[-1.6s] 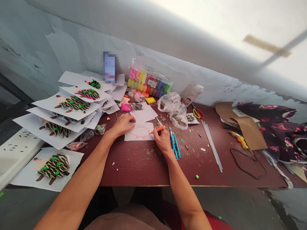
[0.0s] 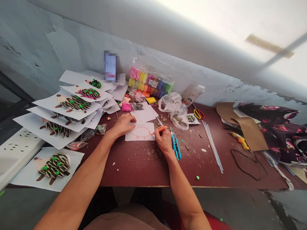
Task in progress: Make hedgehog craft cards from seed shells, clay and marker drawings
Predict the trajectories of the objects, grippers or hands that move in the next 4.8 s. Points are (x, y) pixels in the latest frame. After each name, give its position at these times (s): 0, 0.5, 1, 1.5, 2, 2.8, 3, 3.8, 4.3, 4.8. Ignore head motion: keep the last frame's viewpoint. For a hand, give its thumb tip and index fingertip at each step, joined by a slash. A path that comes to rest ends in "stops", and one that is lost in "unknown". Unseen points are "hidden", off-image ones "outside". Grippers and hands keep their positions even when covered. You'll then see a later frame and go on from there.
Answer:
orange marker: (160, 130) (160, 130) (161, 130) (161, 130) (157, 131) (146, 128) (147, 128) (144, 128) stops
right hand: (157, 130)/(155, 134) (157, 129)/(155, 134) (157, 128)/(155, 132) (155, 127)/(152, 129) (153, 129)/(149, 132) (141, 126)/(137, 129) (142, 126)/(138, 128) (138, 127)/(136, 128) stops

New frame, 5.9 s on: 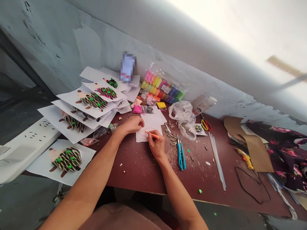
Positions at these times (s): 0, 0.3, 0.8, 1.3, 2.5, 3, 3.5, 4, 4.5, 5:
orange marker: (153, 135) (153, 135) (152, 136) (154, 135) (152, 136) (169, 132) (177, 133) (171, 130) (167, 132) (166, 133)
right hand: (148, 132)/(146, 135) (148, 132)/(146, 135) (147, 134)/(145, 137) (149, 132)/(147, 136) (147, 134)/(145, 138) (167, 129)/(165, 135) (175, 128)/(171, 132) (168, 131)/(168, 135) (166, 135)/(167, 135) (167, 135)/(167, 135)

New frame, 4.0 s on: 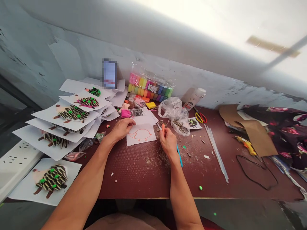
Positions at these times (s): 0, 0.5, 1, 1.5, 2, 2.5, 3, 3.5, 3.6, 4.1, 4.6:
orange marker: (163, 129) (160, 132) (159, 132) (161, 129) (139, 130) (136, 131) (135, 131) (134, 131) (134, 131) (135, 131) (137, 131)
white paper card with orange hedgehog outline: (141, 135) (140, 136) (138, 138) (138, 138) (134, 137) stops
left hand: (130, 125)/(135, 125) (129, 127)/(135, 128) (129, 128)/(134, 127) (128, 127)/(132, 127) (124, 130)/(131, 129) (123, 136)/(131, 130) stops
right hand: (161, 130)/(161, 134) (159, 135)/(160, 135) (160, 134)/(160, 135) (157, 130)/(159, 136) (133, 129)/(133, 134) (131, 130)/(129, 134) (129, 130)/(127, 134) (129, 130)/(127, 134) (129, 131)/(127, 134) (130, 131)/(129, 135) (133, 131)/(131, 135)

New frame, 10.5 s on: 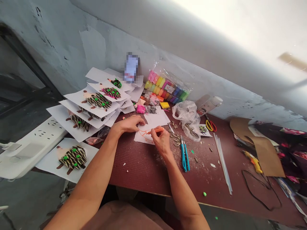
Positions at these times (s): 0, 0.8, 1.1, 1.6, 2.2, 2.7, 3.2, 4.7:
orange marker: (155, 131) (151, 133) (148, 134) (148, 133) (151, 133) stops
right hand: (151, 129)/(148, 134) (147, 131)/(145, 134) (144, 131)/(143, 134) (145, 132)/(144, 136) (147, 131)/(146, 135) stops

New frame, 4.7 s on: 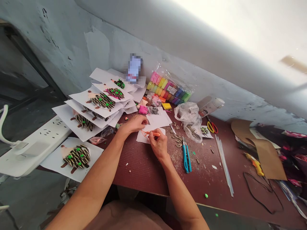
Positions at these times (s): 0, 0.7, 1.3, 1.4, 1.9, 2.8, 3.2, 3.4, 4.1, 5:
orange marker: (153, 134) (153, 134) (153, 134) (152, 134) (154, 134) (155, 134) (155, 133) (155, 134) (156, 133) (167, 128)
right hand: (150, 131)/(148, 135) (150, 132)/(149, 137) (150, 132)/(149, 137) (149, 132)/(149, 137) (150, 132)/(150, 138) (152, 131)/(151, 137) (152, 132)/(151, 138) (152, 131)/(151, 137) (153, 131)/(150, 135) (164, 127)/(159, 130)

